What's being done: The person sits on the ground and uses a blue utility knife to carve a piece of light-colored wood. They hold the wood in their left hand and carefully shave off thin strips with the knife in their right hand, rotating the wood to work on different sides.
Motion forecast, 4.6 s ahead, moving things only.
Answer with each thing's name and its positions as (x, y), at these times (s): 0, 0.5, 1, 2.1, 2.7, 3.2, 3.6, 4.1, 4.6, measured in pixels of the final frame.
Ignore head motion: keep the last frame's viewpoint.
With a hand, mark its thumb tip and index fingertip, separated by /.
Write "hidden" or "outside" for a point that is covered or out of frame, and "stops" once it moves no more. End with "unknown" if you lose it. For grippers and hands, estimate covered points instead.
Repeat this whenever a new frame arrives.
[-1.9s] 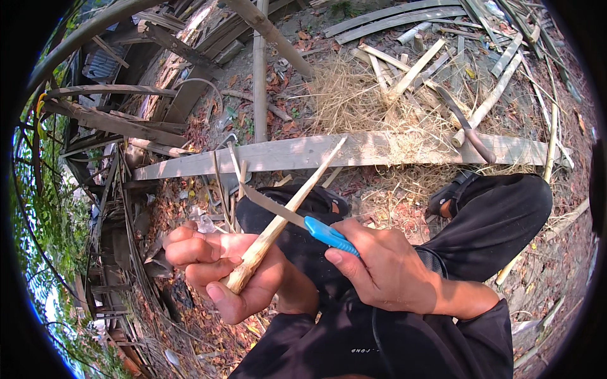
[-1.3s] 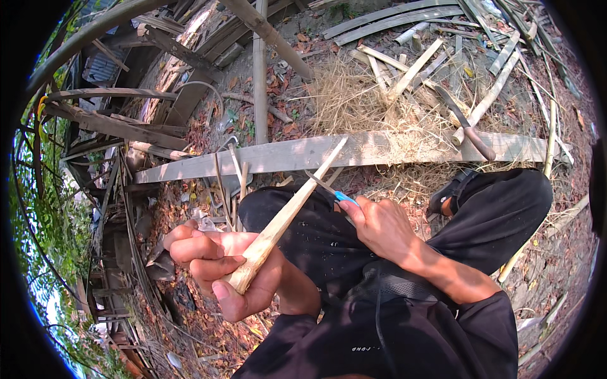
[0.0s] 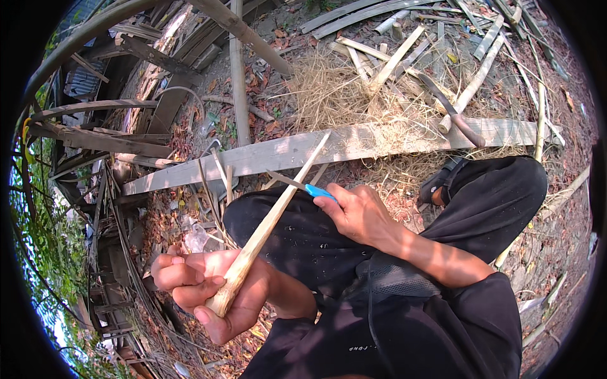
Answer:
light-colored wooden stick: (267, 226) (270, 221) (255, 209) (256, 203) (247, 192) (257, 198) (256, 192) (255, 206) (268, 203)
blue utility knife: (315, 191) (337, 161) (309, 176) (339, 153) (338, 146) (322, 153) (311, 157) (312, 175) (340, 154)
left hand: (206, 311)/(213, 294) (192, 307)/(206, 287) (158, 287)/(175, 269) (155, 282)/(178, 262) (140, 278)/(157, 248) (160, 278)/(177, 252) (156, 264)/(176, 251) (147, 286)/(161, 253) (155, 260)/(179, 247)
right hand: (322, 199)/(335, 204) (333, 166)/(344, 175) (315, 177)/(327, 185) (339, 156)/(348, 165) (337, 149)/(344, 151) (320, 155)/(335, 165) (314, 164)/(327, 172) (321, 182)/(330, 184) (344, 163)/(351, 170)

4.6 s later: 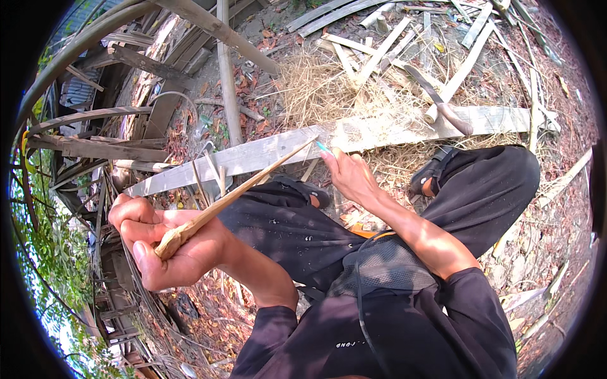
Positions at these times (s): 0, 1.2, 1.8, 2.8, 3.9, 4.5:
light-colored wooden stick: (233, 195) (230, 187) (227, 189) (212, 208) (217, 200) (218, 201)
blue utility knife: (323, 148) (319, 150) (338, 148) (294, 181) (294, 170) (295, 172)
left hand: (136, 246)/(159, 237) (132, 255)/(152, 238) (124, 264)/(144, 242) (149, 260)/(160, 241) (130, 249)/(152, 244) (135, 262)/(156, 248)
right hand: (328, 156)/(336, 163) (323, 158)/(332, 170) (335, 152)/(343, 156) (297, 193)/(311, 189) (295, 180)/(310, 183) (298, 178)/(313, 187)

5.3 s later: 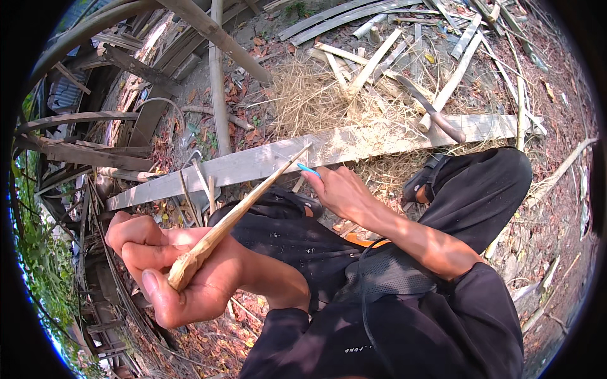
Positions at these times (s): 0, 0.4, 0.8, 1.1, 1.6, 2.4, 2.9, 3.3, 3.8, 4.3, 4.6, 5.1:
light-colored wooden stick: (239, 210) (228, 210) (230, 213) (227, 213) (224, 220) (236, 207) (232, 202) (229, 204) (230, 201) (222, 202) (219, 201) (215, 204)
blue utility knife: (305, 169) (339, 174) (335, 174) (336, 173) (310, 173) (334, 161) (317, 173) (307, 166) (337, 137) (318, 155) (333, 158) (300, 169)
left hand: (150, 281)/(171, 270) (140, 278)/(160, 265) (139, 279)/(162, 265) (137, 274)/(160, 269) (135, 286)/(155, 274) (150, 270)/(165, 249) (136, 271)/(155, 245) (129, 261)/(151, 242) (129, 260)/(153, 250) (120, 274)/(140, 249) (114, 268)/(133, 248) (116, 274)/(135, 257)
right hand: (306, 175)/(323, 182) (340, 184)/(343, 189) (343, 184)/(339, 197) (340, 180)/(349, 199) (320, 186)/(330, 182) (338, 176)/(344, 172) (323, 188)/(335, 185) (314, 179)/(325, 176) (341, 148)/(348, 151) (317, 168)/(328, 170) (333, 166)/(342, 167) (304, 175)/(314, 175)

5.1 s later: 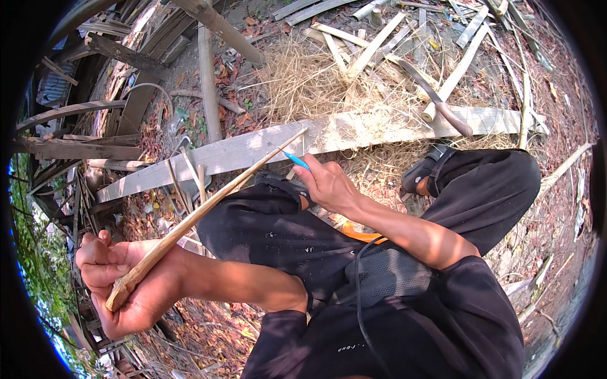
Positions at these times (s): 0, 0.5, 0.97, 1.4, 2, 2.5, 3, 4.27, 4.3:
blue utility knife: (296, 160) (296, 146) (302, 160) (300, 136) (288, 166) (325, 149) (296, 153) (312, 139) (311, 143)
left hand: (100, 304)/(118, 281) (103, 308)/(118, 284) (102, 304)/(115, 275) (104, 316)/(114, 267) (108, 316)/(123, 285) (107, 319)/(123, 282) (102, 299)/(115, 270) (110, 314)/(127, 280) (110, 313)/(127, 281)
right hand: (300, 167)/(311, 167) (298, 156)/(310, 159) (302, 162)/(312, 163) (302, 147)/(312, 151) (294, 172)/(305, 174) (328, 151)/(335, 154) (298, 160)/(310, 161) (316, 147)/(326, 153) (315, 148)/(325, 154)

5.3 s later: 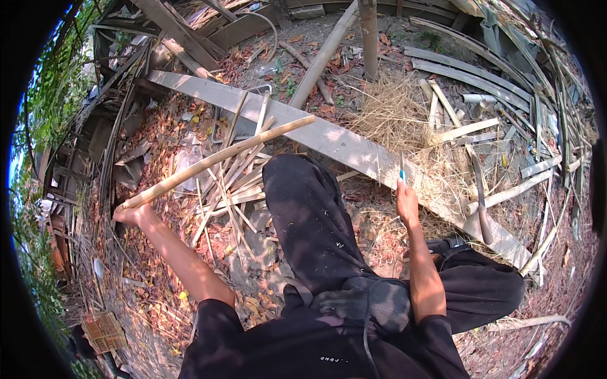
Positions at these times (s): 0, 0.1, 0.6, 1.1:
light-colored wooden stick: (214, 159) (200, 177) (161, 196) (281, 154)
blue utility knife: (402, 176) (400, 175) (398, 179) (482, 152)
left hand: (115, 210)/(124, 206) (118, 223)/(125, 220) (103, 174)/(109, 189) (279, 74)/(267, 63)
right hand: (400, 180)/(400, 196) (398, 181)/(398, 197) (397, 183)/(399, 199) (482, 158)/(487, 162)

